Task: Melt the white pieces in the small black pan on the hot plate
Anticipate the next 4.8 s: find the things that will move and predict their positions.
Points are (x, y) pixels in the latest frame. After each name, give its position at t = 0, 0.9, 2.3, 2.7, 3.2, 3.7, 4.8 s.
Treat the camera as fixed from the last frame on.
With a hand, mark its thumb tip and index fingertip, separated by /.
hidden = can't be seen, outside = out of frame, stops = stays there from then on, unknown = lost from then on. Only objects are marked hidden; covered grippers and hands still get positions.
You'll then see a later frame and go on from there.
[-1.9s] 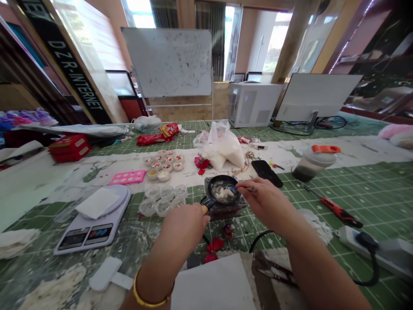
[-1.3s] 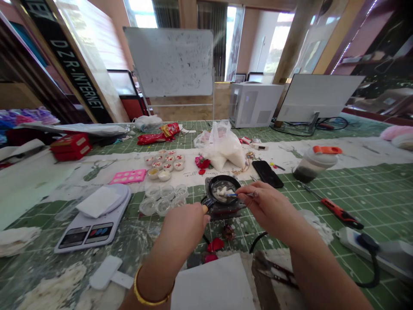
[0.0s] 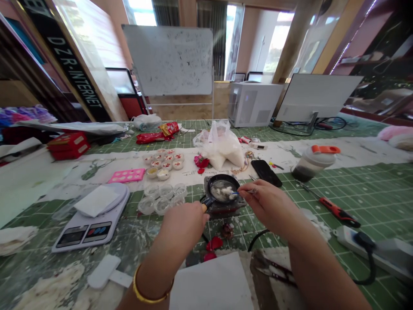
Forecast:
blue-tipped metal stirring tool: (243, 192) (245, 192) (235, 190) (235, 187) (237, 193) (241, 191) hidden
right hand: (247, 192)/(241, 193) (245, 194)/(238, 193) (236, 184)/(232, 189) (235, 189)/(231, 192) (236, 189)/(232, 193) (241, 188)/(238, 191) unknown

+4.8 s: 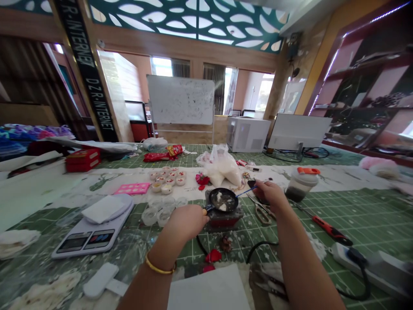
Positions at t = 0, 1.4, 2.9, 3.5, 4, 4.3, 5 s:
blue-tipped metal stirring tool: hidden (246, 186) (237, 200) (238, 200) (238, 195) (236, 196) (242, 195)
left hand: (208, 216)/(200, 223) (209, 218)/(201, 224) (206, 217)/(197, 223) (208, 214)/(196, 224) (209, 214)/(196, 224) (208, 212)/(195, 222) (204, 207)/(191, 214)

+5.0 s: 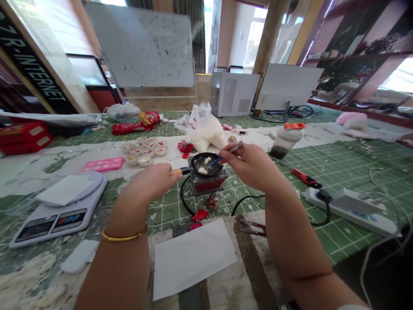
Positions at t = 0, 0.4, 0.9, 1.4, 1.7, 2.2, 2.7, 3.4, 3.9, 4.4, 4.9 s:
blue-tipped metal stirring tool: (225, 155) (225, 159) (221, 153) (257, 166) (241, 195) (236, 185) stops
red-handled thread snips: (254, 227) (254, 227) (254, 227) (254, 227) (254, 227) (254, 238) (208, 187) (201, 180) (203, 184) stops
right hand: (225, 155)/(223, 162) (226, 156)/(225, 164) (229, 154)/(225, 156) (255, 168)/(249, 166) (258, 204)/(243, 196) (268, 237)/(266, 240) (223, 190)/(224, 191) (218, 184)/(216, 186) (219, 189)/(217, 189) (217, 190)/(219, 192) (215, 190)/(217, 194)

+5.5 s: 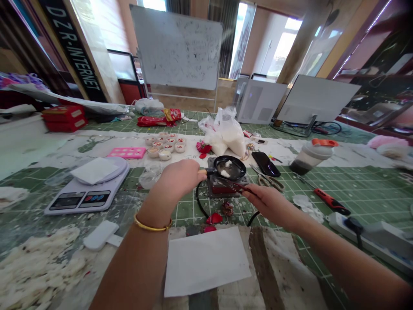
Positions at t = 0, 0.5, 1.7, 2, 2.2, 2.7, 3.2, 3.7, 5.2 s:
blue-tipped metal stirring tool: (268, 195) (268, 195) (268, 195) (268, 195) (268, 195) (268, 195) (270, 196) (306, 143) (248, 158)
red-handled thread snips: (237, 188) (227, 203) (262, 195) (264, 177) (284, 178) (320, 273) stops
right hand: (245, 193)/(244, 199) (238, 205)/(234, 207) (261, 201)/(254, 197) (266, 186)/(258, 176) (283, 195)/(270, 186) (296, 230)/(291, 230) (275, 199)/(271, 199) (302, 158)/(293, 142) (247, 159)/(241, 158)

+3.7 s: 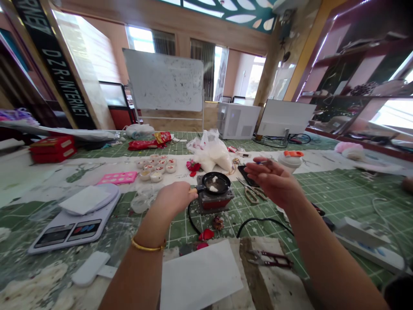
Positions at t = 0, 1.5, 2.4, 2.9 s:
blue-tipped metal stirring tool: (257, 164) (225, 176) (235, 177) (234, 178)
right hand: (263, 173)/(256, 161) (227, 176)/(223, 175) (237, 174)/(233, 179) (236, 175)/(233, 180)

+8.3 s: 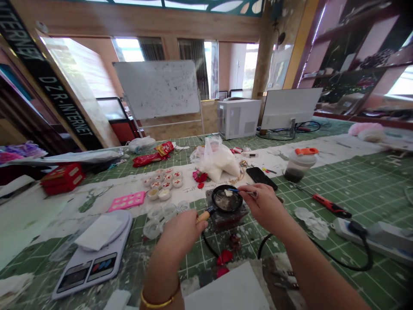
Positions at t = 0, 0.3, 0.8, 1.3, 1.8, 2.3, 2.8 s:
blue-tipped metal stirring tool: (241, 191) (240, 198) (244, 194) (237, 201) (241, 204) (244, 196) (236, 195)
right hand: (242, 193)/(237, 192) (240, 197)/(235, 198) (242, 195)/(238, 195) (240, 200)/(234, 200) (239, 203)/(235, 203) (242, 196)/(237, 195) (237, 196)/(233, 193)

